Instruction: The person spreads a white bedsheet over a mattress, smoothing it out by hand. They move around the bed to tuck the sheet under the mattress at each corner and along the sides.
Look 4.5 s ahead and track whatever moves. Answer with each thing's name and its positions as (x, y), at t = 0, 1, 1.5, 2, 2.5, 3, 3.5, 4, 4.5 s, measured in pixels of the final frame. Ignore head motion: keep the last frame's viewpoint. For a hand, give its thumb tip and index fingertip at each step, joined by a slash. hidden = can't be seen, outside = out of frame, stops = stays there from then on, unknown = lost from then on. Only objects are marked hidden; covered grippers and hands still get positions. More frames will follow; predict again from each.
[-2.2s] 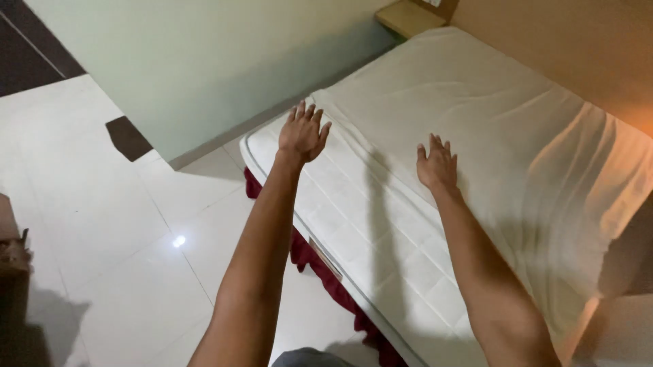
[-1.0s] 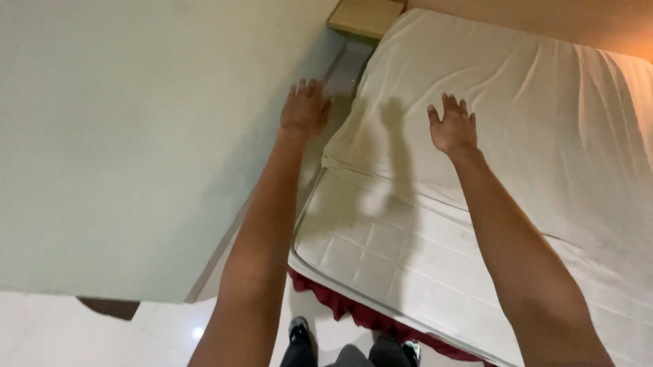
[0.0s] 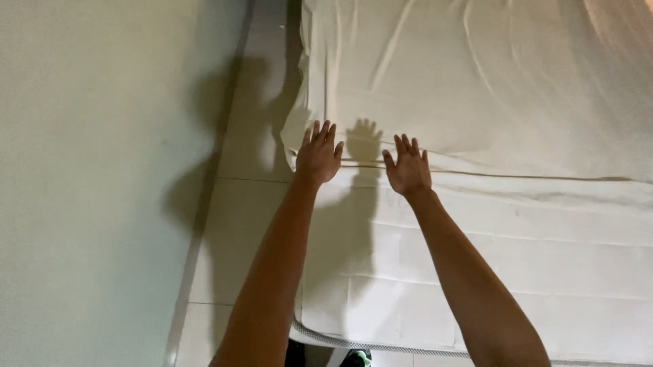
white bedsheet: (485, 66) (434, 122) (431, 105) (425, 105) (444, 111) (430, 124) (416, 142) (419, 148) (439, 129)
left hand: (341, 143)/(332, 124) (337, 176)/(335, 159) (338, 152)/(337, 136) (339, 146)/(336, 130) (336, 166)/(339, 151) (333, 189)/(337, 172) (330, 210)/(334, 193) (341, 210)/(339, 188) (393, 207)/(395, 190)
right hand: (385, 152)/(398, 134) (361, 186)/(365, 170) (361, 159)/(366, 144) (344, 166)/(351, 148) (350, 172)/(351, 157) (347, 194)/(349, 179) (345, 216)/(346, 200) (349, 217)/(355, 199) (405, 205)/(410, 189)

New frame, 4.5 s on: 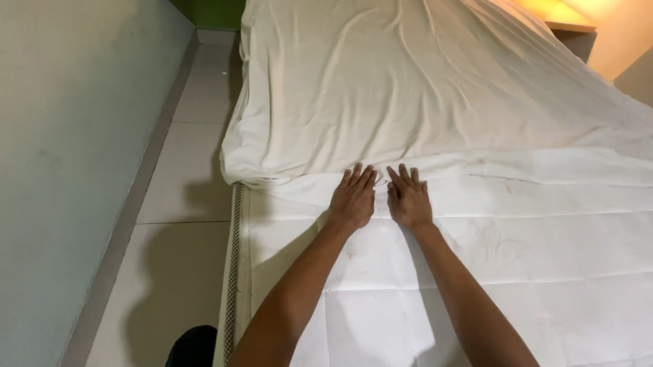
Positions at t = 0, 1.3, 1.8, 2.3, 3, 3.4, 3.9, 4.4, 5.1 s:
white bedsheet: (418, 71) (441, 72) (445, 73) (440, 70) (425, 66) (417, 72) (416, 51) (401, 44) (406, 58)
left hand: (374, 191)/(373, 171) (385, 164)/(377, 147) (379, 169)/(374, 149) (377, 178)/(375, 157) (360, 186)/(354, 159) (281, 181)/(273, 152) (277, 127)/(277, 112) (287, 133)/(281, 113) (283, 143)/(284, 123)
right hand: (390, 184)/(392, 163) (385, 162)/(386, 146) (382, 164)/(383, 149) (384, 175)/(383, 160) (374, 188)/(389, 169) (288, 176)/(301, 149) (283, 141)/(286, 121) (292, 124)/(302, 108) (292, 140)/(296, 126)

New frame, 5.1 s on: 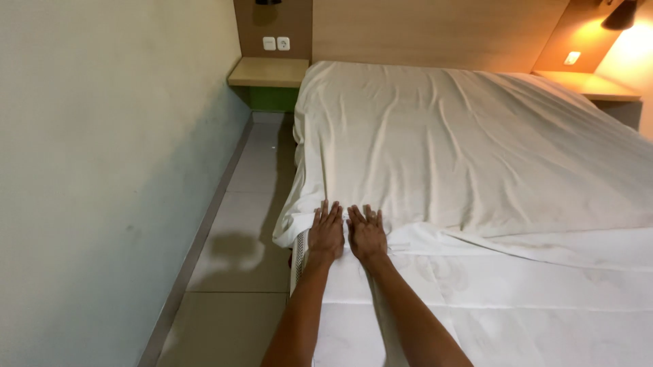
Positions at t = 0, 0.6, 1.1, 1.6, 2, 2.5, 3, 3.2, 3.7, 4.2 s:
white bedsheet: (457, 148) (455, 158) (454, 160) (478, 164) (487, 169) (498, 163) (498, 166) (508, 162) (504, 168) (491, 177)
left hand: (339, 224)/(339, 204) (341, 254)/(339, 236) (345, 266)/(345, 248) (376, 262)/(371, 242) (456, 280)/(447, 254) (447, 239)/(440, 222) (452, 240)/(453, 222) (463, 247)/(454, 229) (462, 275)/(456, 251) (473, 303)/(467, 277)
right hand: (348, 221)/(351, 207) (351, 252)/(350, 235) (366, 286)/(358, 268) (399, 295)/(394, 260) (460, 267)/(469, 245) (458, 233)/(455, 224) (464, 241)/(471, 228) (467, 243)/(467, 231) (470, 266)/(470, 252) (477, 292)/(476, 276)

